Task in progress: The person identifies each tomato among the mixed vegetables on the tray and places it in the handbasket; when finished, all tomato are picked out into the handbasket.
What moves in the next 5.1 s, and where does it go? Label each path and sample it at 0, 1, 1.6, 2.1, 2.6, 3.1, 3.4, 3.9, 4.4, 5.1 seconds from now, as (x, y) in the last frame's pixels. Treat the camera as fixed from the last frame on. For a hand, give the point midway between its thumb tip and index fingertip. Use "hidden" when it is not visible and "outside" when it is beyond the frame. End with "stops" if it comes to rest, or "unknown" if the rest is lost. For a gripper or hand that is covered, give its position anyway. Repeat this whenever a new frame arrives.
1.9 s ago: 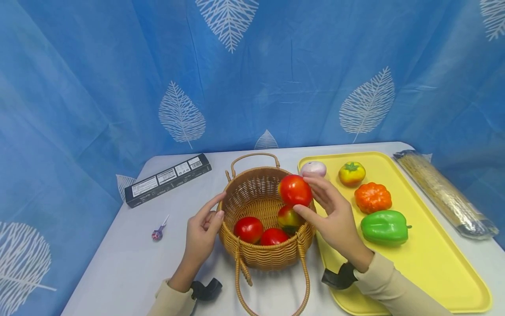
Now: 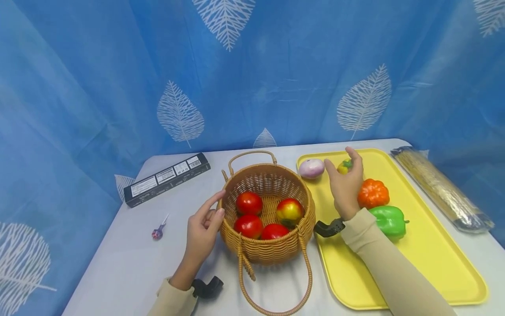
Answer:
yellow-red tomato with green stem: (346, 168) (346, 166) (346, 166) (349, 161) (347, 158) (339, 152) (330, 151) (308, 154) (291, 165) (285, 172)
right hand: (340, 153) (350, 163) (351, 163) (355, 156) (353, 153) (344, 148) (333, 147) (313, 152) (296, 166) (287, 173)

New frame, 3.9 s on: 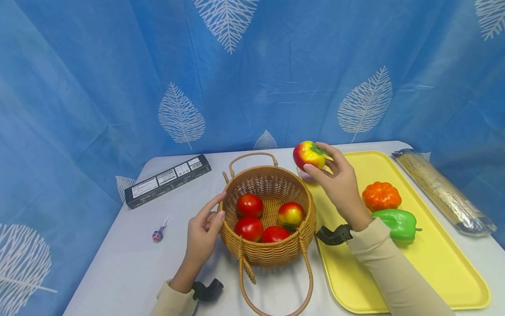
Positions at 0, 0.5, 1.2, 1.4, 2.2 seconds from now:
yellow-red tomato with green stem: (309, 156) (293, 167) (286, 174) (285, 176) (282, 181)
right hand: (314, 154) (297, 168) (288, 175) (287, 177) (285, 181)

